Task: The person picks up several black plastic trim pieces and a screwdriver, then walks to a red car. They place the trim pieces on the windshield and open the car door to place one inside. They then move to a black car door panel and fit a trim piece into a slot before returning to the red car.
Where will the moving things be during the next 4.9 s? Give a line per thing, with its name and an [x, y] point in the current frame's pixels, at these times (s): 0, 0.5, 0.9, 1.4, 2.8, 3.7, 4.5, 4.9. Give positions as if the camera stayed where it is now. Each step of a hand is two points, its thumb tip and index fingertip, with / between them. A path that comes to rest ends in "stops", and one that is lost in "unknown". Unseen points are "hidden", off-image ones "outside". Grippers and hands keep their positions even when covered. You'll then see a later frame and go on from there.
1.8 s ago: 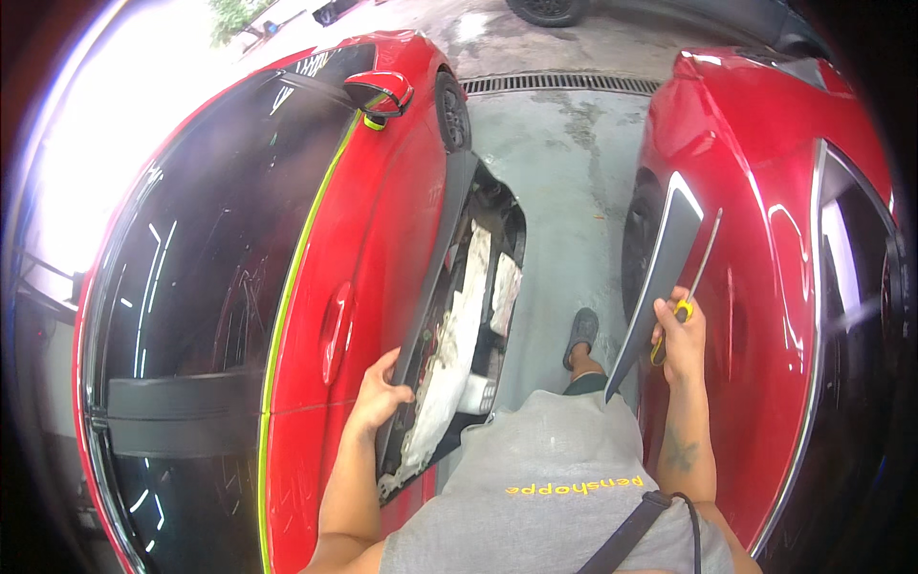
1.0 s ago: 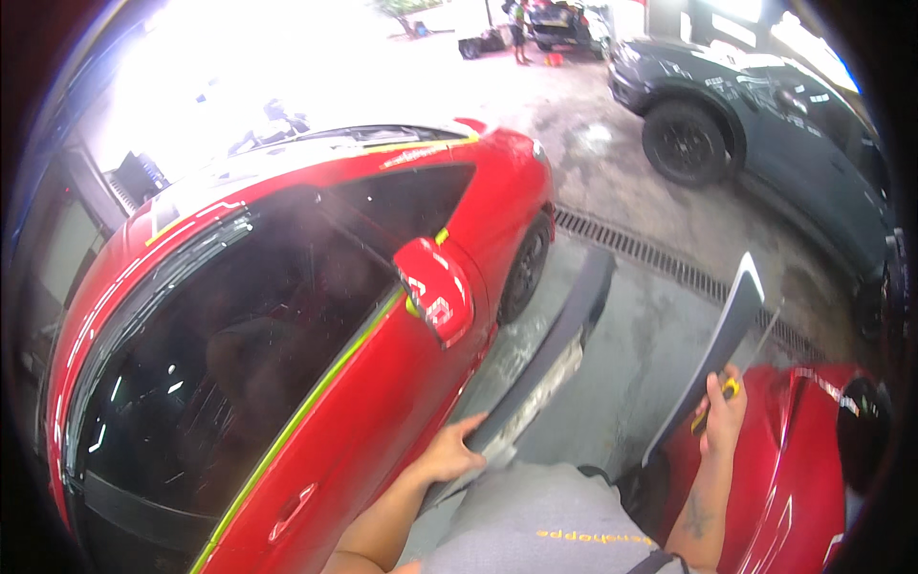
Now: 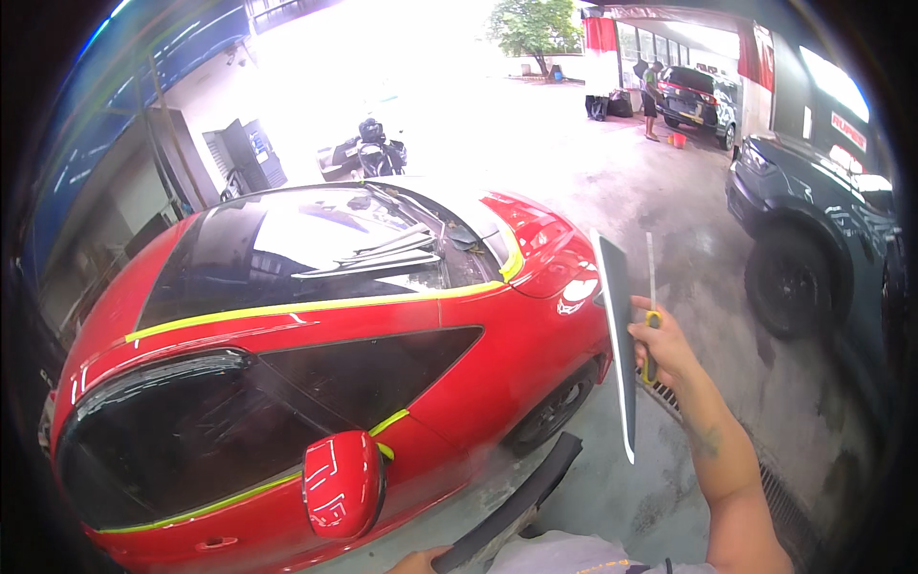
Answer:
black car door panel: [514, 514] [516, 506] [538, 479] [545, 473] [540, 510] [567, 488] [647, 461] [649, 445]
yellow-handled screwdriver: [653, 314] [502, 227] [471, 252] [472, 262] [413, 258] [718, 348] [745, 373] [752, 358]
black trim piece with silver edge: [618, 333] [492, 259] [466, 275] [469, 282] [473, 280] hidden hidden hidden
black trim piece with silver edge: [376, 265] [376, 265] [376, 265] [376, 265] [359, 276] [691, 312] [718, 353] [737, 325]
left hand: outside/[454, 550] outside/[472, 551] [518, 566]/[503, 542] [546, 557]/[523, 537] [542, 563]/[525, 537] [533, 530]/[532, 501] [621, 457]/[612, 437] [622, 460]/[620, 433]
right hand: [631, 330]/[633, 303] [493, 241]/[493, 235] [464, 256]/[464, 255] [465, 260]/[462, 263] [425, 278]/[412, 263] [708, 367]/[706, 345] [749, 392]/[732, 376] [751, 373]/[738, 366]

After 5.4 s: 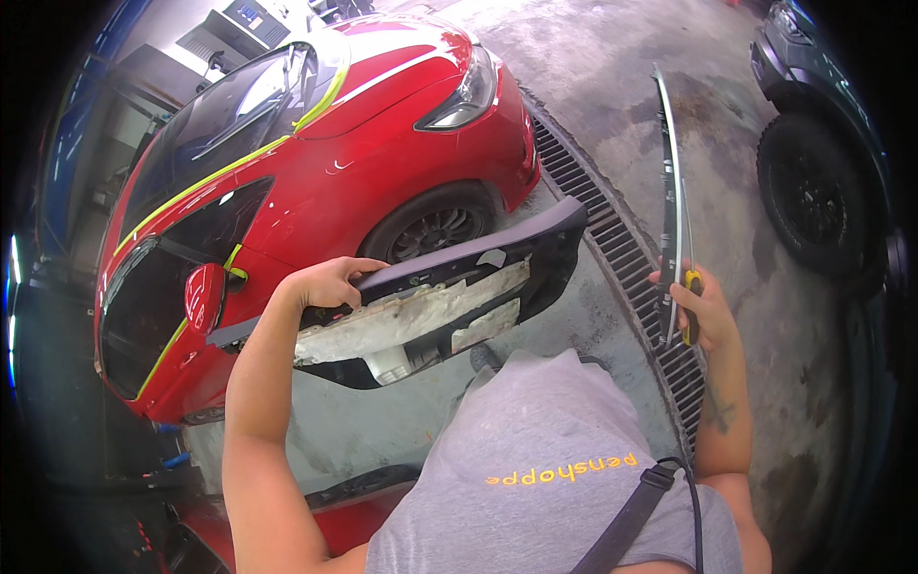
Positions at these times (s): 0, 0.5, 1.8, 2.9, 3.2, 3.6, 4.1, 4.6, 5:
black car door panel: [423, 304] [454, 313] [471, 389] [455, 414] [453, 412] [452, 407] [464, 412] [391, 424] [258, 461]
yellow-handled screwdriver: [691, 276] [694, 256] [528, 363] [479, 396] [482, 394] [479, 389] [524, 334] [496, 310] [372, 349]
black trim piece with silver edge: [671, 208] [674, 186] [485, 367] [442, 417] [443, 415] [442, 409] [479, 350] [451, 336] [355, 367]
left hand: [353, 310]/[388, 272] [383, 331]/[418, 301] [443, 443]/[444, 412] [393, 434]/[393, 435] [397, 431]/[395, 433] [395, 425]/[390, 437] [479, 416]/[483, 424] [381, 425]/[378, 432] [272, 458]/[268, 461]
right hand: [671, 288]/[667, 265] [671, 269]/[667, 243] [531, 380]/[530, 363] [488, 413]/[477, 400] [489, 412]/[482, 399] [485, 406]/[479, 391] [529, 353]/[522, 333] [506, 333]/[490, 310] [382, 372]/[372, 351]

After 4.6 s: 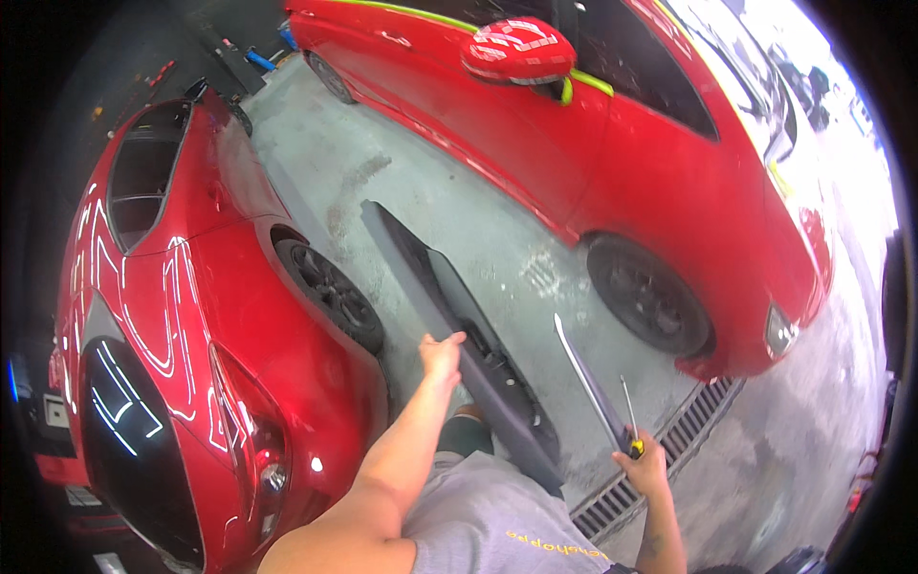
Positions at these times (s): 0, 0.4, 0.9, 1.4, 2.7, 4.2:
black car door panel: [466, 344] [336, 189] [259, 108] [215, 82] [221, 39] outside
yellow-handled screwdriver: [635, 441] [569, 319] [404, 116] [319, 66] [257, 23] outside
black trim piece with silver edge: [592, 387] [516, 274] [364, 109] [288, 73] [253, 20] outside
left hand: [460, 333]/[447, 329] [347, 205]/[340, 200] [249, 108]/[243, 108] [196, 93]/[191, 92] [215, 43]/[213, 44] outside
right hand: [615, 458]/[632, 431] [546, 344]/[561, 312] [384, 134]/[396, 120] [306, 77]/[313, 74] [249, 28]/[255, 28] outside

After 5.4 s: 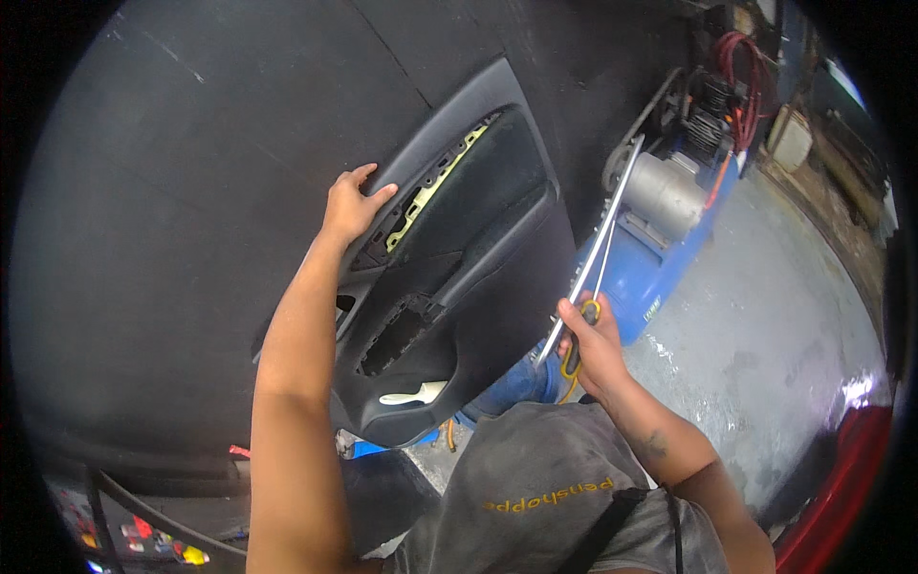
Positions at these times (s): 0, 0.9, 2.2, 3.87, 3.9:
black car door panel: [438, 265] [407, 275] stops
yellow-handled screwdriver: [591, 309] [480, 254] [510, 109] [525, 99] [526, 97]
black trim piece with silver edge: [591, 255] [503, 223] [427, 203] [434, 196] [433, 194]
left hand: [396, 185]/[372, 165] [433, 313]/[430, 304] [395, 264]/[350, 301] [393, 255]/[360, 298] [392, 255]/[358, 298]
right hand: [563, 302]/[577, 302] [477, 250]/[498, 240] [500, 111]/[505, 110] [499, 129]/[536, 95] [500, 128]/[536, 95]

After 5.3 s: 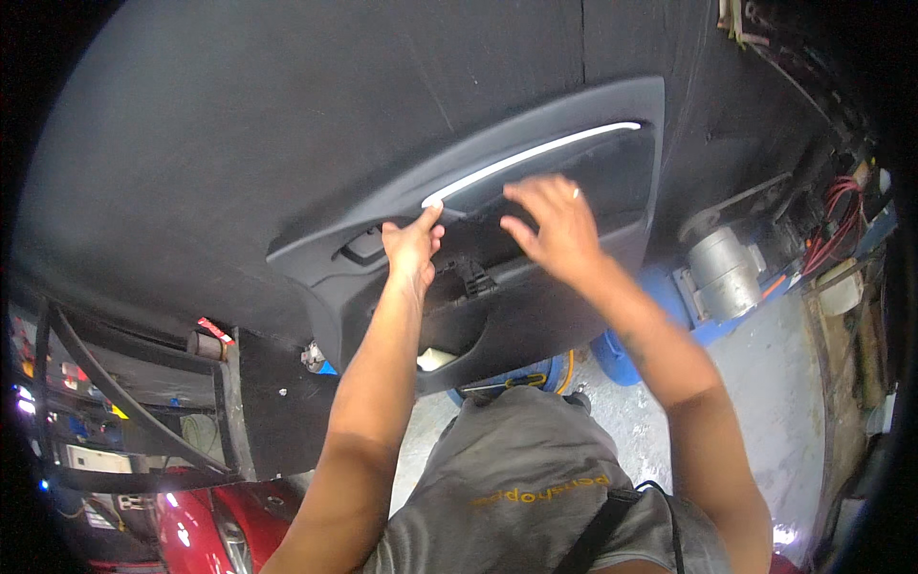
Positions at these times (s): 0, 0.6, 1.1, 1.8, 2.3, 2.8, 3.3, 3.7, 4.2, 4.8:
black car door panel: [480, 244] [480, 244] [480, 244] [480, 244] [480, 244] [480, 244] [480, 244] [480, 244] [480, 244] [495, 260]
black trim piece with silver edge: [524, 162] [531, 204] [531, 204] [509, 209] [513, 204] [497, 221] [507, 201] [502, 203] [515, 199] [535, 245]
left hand: [437, 204]/[405, 217] [447, 247]/[422, 257] [448, 253]/[422, 259] [423, 280]/[413, 286] [427, 273]/[410, 282] [426, 269]/[406, 274] [427, 276]/[414, 277] [428, 284]/[401, 275] [444, 272]/[372, 279] [455, 291]/[379, 298]
right hand: [508, 232]/[508, 198] [491, 224]/[460, 157] [499, 228]/[452, 158] [600, 157]/[566, 90] [596, 167]/[562, 93] [573, 176]/[538, 108] [505, 219]/[454, 151] [521, 212]/[456, 143] [553, 191]/[504, 124] [586, 186]/[524, 117]

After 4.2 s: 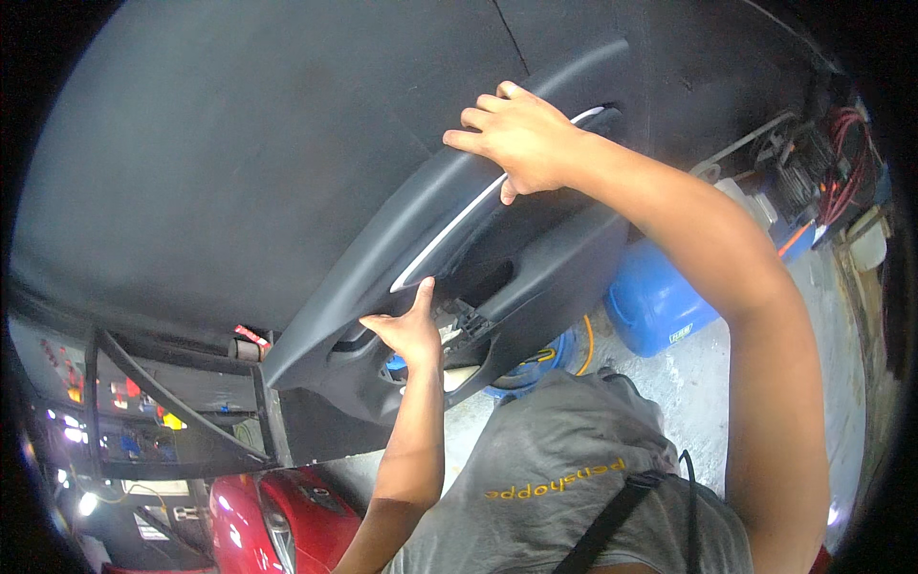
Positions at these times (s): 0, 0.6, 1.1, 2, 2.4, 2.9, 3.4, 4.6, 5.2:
black car door panel: [466, 258] [467, 271] [521, 376] [555, 417] [543, 428] [559, 423] [488, 283] [461, 235] [436, 259]
black trim piece with silver edge: [485, 201] [504, 245] stops
left hand: [426, 279]/[367, 291] [435, 297]/[372, 308] [506, 410]/[426, 407] [497, 475]/[462, 465] [506, 475]/[466, 471] [497, 479]/[463, 473] [449, 330]/[396, 336] [384, 210]/[374, 208] [521, 436]/[538, 418]
right hand: [513, 191]/[451, 137] [542, 183]/[460, 131] [717, 246]/[696, 197] [741, 394]/[757, 378] [748, 406]/[760, 393] [747, 419]/[759, 403] [677, 251]/[687, 171] [562, 536]/[601, 534] [474, 573]/outside

